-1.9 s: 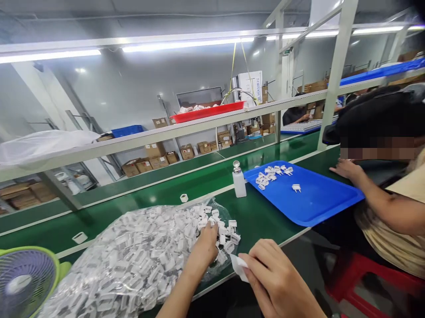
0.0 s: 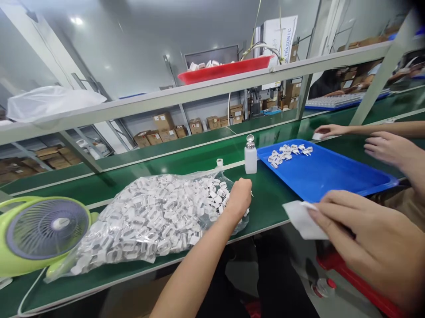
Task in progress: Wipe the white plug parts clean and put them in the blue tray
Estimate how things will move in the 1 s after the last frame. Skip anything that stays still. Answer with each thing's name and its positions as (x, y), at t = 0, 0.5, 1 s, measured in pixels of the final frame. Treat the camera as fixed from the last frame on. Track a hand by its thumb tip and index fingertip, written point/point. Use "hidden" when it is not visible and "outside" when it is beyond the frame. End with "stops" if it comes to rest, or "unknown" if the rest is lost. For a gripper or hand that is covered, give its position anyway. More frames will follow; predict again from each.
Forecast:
white two-pin plug part: hidden (256, 209) (264, 218)
white wiping cloth: (305, 220) (288, 213) (285, 215)
left hand: (253, 192)/(250, 189) (250, 206)/(253, 203) (257, 221)/(262, 212)
right hand: (318, 212)/(322, 224) (292, 209)/(289, 219) (287, 213)/(286, 222)

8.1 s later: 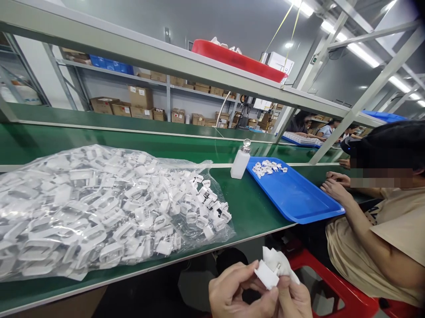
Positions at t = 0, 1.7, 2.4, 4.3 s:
white wiping cloth: (280, 263) (284, 263) (280, 269) (283, 278)
left hand: (274, 284)/(259, 266) (275, 281)/(258, 260) (279, 292)/(264, 268) (263, 284)/(265, 272)
right hand: (280, 271)/(269, 265) (283, 273)/(274, 272) (281, 279)/(273, 283) (290, 263)/(272, 261)

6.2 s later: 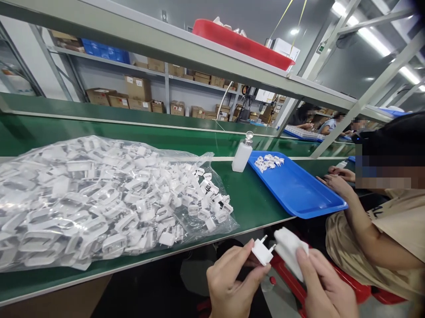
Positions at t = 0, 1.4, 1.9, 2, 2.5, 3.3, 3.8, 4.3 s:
white two-pin plug part: (262, 253) (284, 195) stops
white wiping cloth: (290, 250) hidden (305, 194) (300, 188) (286, 170) (272, 148) (275, 143) hidden
white dispenser bottle with metal cap: (242, 155) (242, 155) (242, 155) (242, 155) (249, 149) (254, 124) (263, 113) (263, 111)
left hand: (267, 263)/(256, 241) (307, 192)/(297, 178) (275, 178)/(274, 183) (251, 167)/(243, 163) (246, 155)/(246, 144) (246, 129)/(262, 117) (254, 115)/(270, 107) (252, 116)/(270, 105)

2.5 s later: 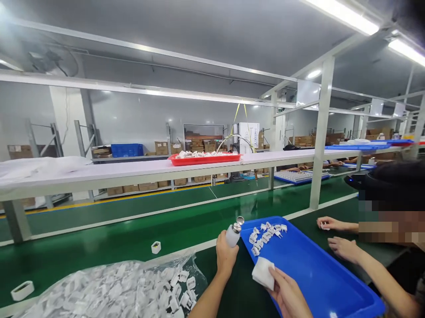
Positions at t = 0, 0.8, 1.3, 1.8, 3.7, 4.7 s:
white wiping cloth: (264, 272) (243, 246) (242, 242) hidden outside outside
white dispenser bottle with metal cap: (232, 236) (222, 224) (224, 216) (223, 215) (227, 237) (228, 242)
left hand: (231, 246)/(228, 231) (215, 230)/(227, 214) (217, 220)/(230, 206) (215, 221)/(229, 205) (231, 235)/(226, 230) outside
right hand: (265, 263)/(265, 265) (253, 235)/(248, 233) (253, 231)/(247, 229) unknown

